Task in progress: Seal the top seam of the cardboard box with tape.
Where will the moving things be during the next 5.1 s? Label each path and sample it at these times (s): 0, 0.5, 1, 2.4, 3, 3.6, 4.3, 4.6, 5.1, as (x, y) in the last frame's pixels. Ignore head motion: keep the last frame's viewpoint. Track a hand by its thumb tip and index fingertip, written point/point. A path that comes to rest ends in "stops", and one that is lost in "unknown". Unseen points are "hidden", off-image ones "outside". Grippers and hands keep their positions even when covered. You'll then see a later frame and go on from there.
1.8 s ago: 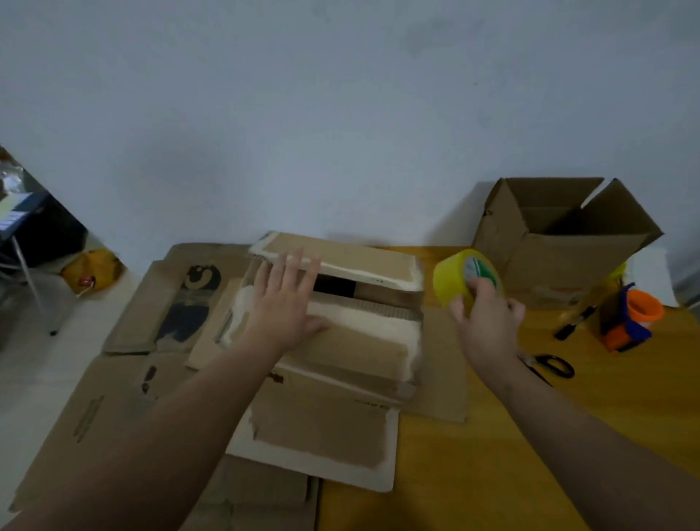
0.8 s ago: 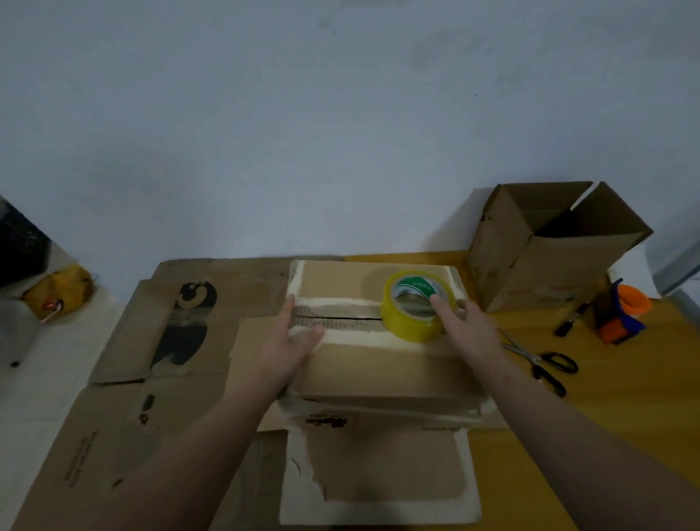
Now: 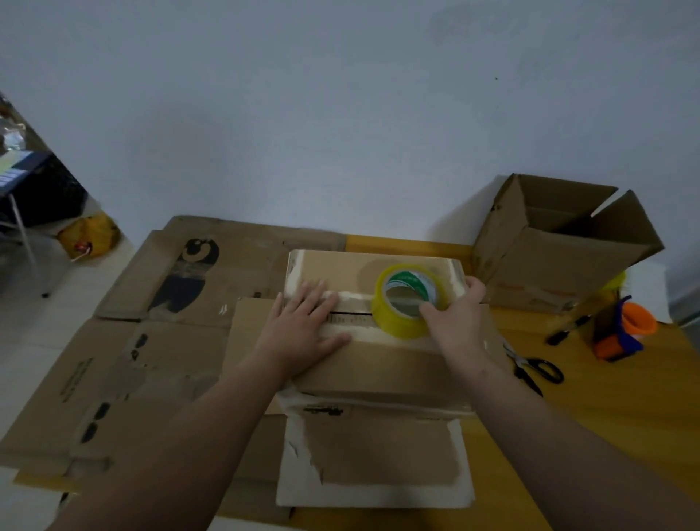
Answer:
cardboard box with torn white patches: (377, 328) (384, 335) (384, 335) (384, 335) (384, 335) (385, 334) (361, 316) (344, 325) (346, 326)
yellowish tape roll with green core: (408, 301) (390, 295) (367, 293) (347, 300) (348, 300) (347, 290) (350, 268) (307, 277) (310, 263)
left hand: (353, 335)/(338, 288) (328, 262)/(333, 291) (330, 274)/(323, 285) (251, 296)/(250, 304) (276, 307)/(268, 320) (316, 328)/(283, 282) (299, 302)/(267, 256) (283, 308)/(251, 260) (281, 304)/(272, 251)
right hand: (421, 301)/(467, 275) (395, 297)/(400, 277) (373, 304)/(398, 278) (314, 266)/(328, 261) (314, 270)/(327, 260) (312, 299)/(320, 242) (374, 316)/(415, 278) (286, 302)/(332, 222) (316, 263)/(298, 222)

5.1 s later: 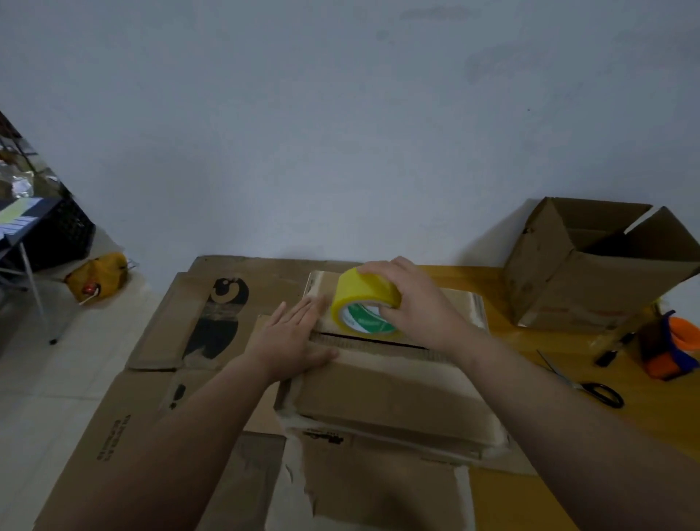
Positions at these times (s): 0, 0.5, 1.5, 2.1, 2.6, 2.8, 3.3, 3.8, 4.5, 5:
cardboard box with torn white patches: (392, 361) (393, 359) (408, 362) (399, 362) (401, 365) (409, 362) (414, 361) (407, 359) (407, 356) (426, 359)
yellowish tape roll with green core: (366, 303) (409, 337) (503, 340) (508, 354) (521, 351) (542, 333) (564, 372) (552, 374) (566, 400) (566, 400)
left hand: (336, 347)/(320, 291) (356, 350)/(338, 299) (396, 362)/(353, 309) (459, 384)/(420, 332) (470, 387)/(416, 325) (475, 386)/(413, 319) (470, 379)/(415, 320) (389, 342)/(356, 310) (508, 392)/(480, 347) (440, 397)/(399, 403)
right hand: (377, 305)/(358, 264) (402, 307)/(377, 303) (468, 304)/(483, 302) (472, 312)/(478, 311) (483, 306)/(516, 325) (480, 276)/(513, 294) (499, 336)/(529, 349) (500, 336)/(516, 342) (481, 323)/(480, 276) (496, 339)/(502, 298)

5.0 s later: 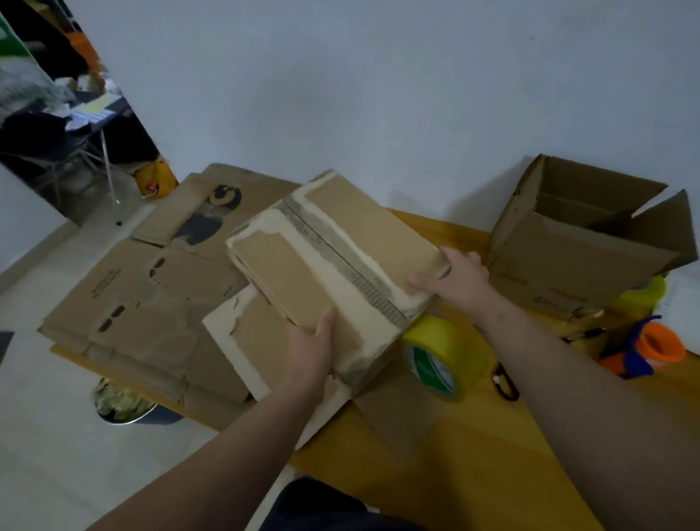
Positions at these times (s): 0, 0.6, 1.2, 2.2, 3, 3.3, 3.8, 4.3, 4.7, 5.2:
cardboard box with torn white patches: (334, 274) (381, 270) (374, 276) (371, 283) (369, 289) stops
yellowish tape roll with green core: (441, 357) (441, 357) (344, 393) (354, 413) (343, 431) (347, 425) (349, 427) (360, 423) (356, 430) (339, 437)
black-handled scissors: (504, 380) (504, 380) (504, 380) (504, 380) (504, 380) (504, 380) (504, 380) (508, 358) (479, 408) (474, 481)
left hand: (327, 304)/(302, 306) (326, 254)/(315, 234) (360, 329)/(380, 297) (352, 360)/(352, 333) (351, 388)/(337, 377) (351, 379)/(344, 368) (361, 385)/(347, 367) (356, 381)/(343, 374) (358, 380)/(346, 375) (337, 386)/(337, 379)
right hand: (407, 274)/(440, 244) (414, 297)/(460, 292) (349, 370)/(340, 380) (365, 389)/(370, 391) (352, 351)/(346, 311) (360, 363)/(358, 317) (375, 346)/(378, 312) (513, 392)/(516, 358) (472, 420)/(491, 384) (462, 489)/(464, 486)

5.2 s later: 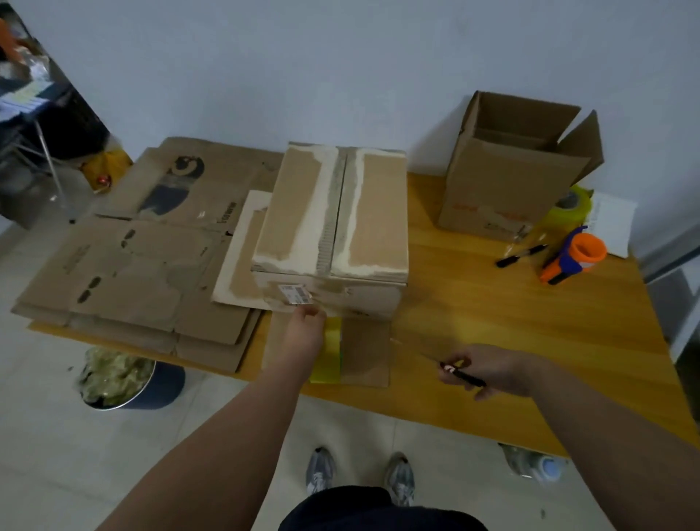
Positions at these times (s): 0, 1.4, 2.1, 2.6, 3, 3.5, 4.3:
yellowish tape roll with green core: (326, 350) (296, 359) (311, 350) (273, 314) (274, 318) (270, 306) (285, 250)
black-handled scissors: (443, 365) (335, 315) (417, 345) (375, 336) (301, 320) stops
left hand: (319, 309)/(318, 307) (302, 315)/(305, 318) (316, 304)/(318, 306) (284, 285)/(283, 289) (278, 292)/(277, 294) (267, 278)/(270, 280) (258, 203)/(251, 214)
right hand: (434, 371)/(435, 372) (345, 336)/(358, 322) (429, 354)/(438, 354) (307, 250)/(314, 222) (331, 280)/(323, 255) (288, 297)/(305, 268) (287, 236)/(288, 218)

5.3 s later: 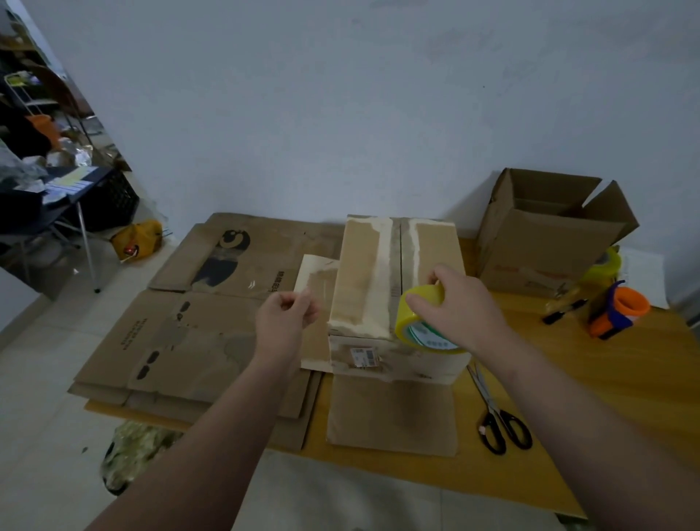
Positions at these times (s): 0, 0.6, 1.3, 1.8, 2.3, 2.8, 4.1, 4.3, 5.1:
yellowish tape roll with green core: (428, 320) (407, 328) (419, 325) (378, 323) (379, 326) (385, 331) (390, 326) (392, 324) (403, 323)
left hand: (306, 290)/(309, 297) (305, 328)/(303, 334) (302, 318)/(302, 322) (292, 327)/(292, 330) (301, 344)/(301, 347) (322, 351)/(311, 363) (333, 349)/(349, 305) (341, 349)/(357, 307) (364, 369)/(352, 310)
right hand: (407, 292)/(429, 291) (392, 308)/(405, 293) (395, 310)/(431, 302) (350, 313)/(384, 282) (351, 317)/(386, 287) (353, 316)/(388, 287) (358, 311)/(391, 285) (360, 309)/(393, 282) (395, 297)/(409, 302)

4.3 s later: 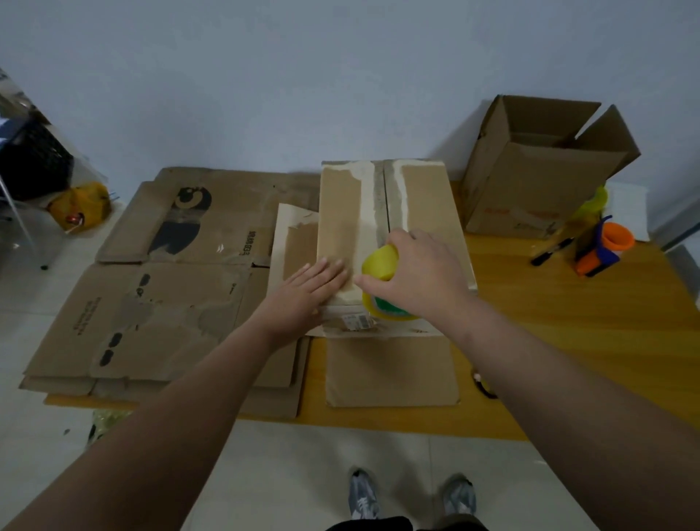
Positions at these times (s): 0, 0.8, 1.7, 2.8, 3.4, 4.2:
cardboard box with torn white patches: (392, 241) (392, 241) (397, 242) (403, 243) (403, 243) (408, 238)
yellowish tape roll with green core: (387, 284) (401, 282) (462, 293) (536, 308) (529, 315) (525, 324)
left hand: (329, 312)/(344, 266) (357, 332)/(339, 270) (425, 334)/(402, 272) (411, 340)/(406, 277) (420, 330)/(402, 276) (363, 276)/(324, 266)
right hand: (351, 270)/(384, 235) (391, 252)/(405, 257) (426, 261)/(444, 238) (490, 273)/(514, 276) (474, 284)/(524, 294) (472, 283)/(478, 271)

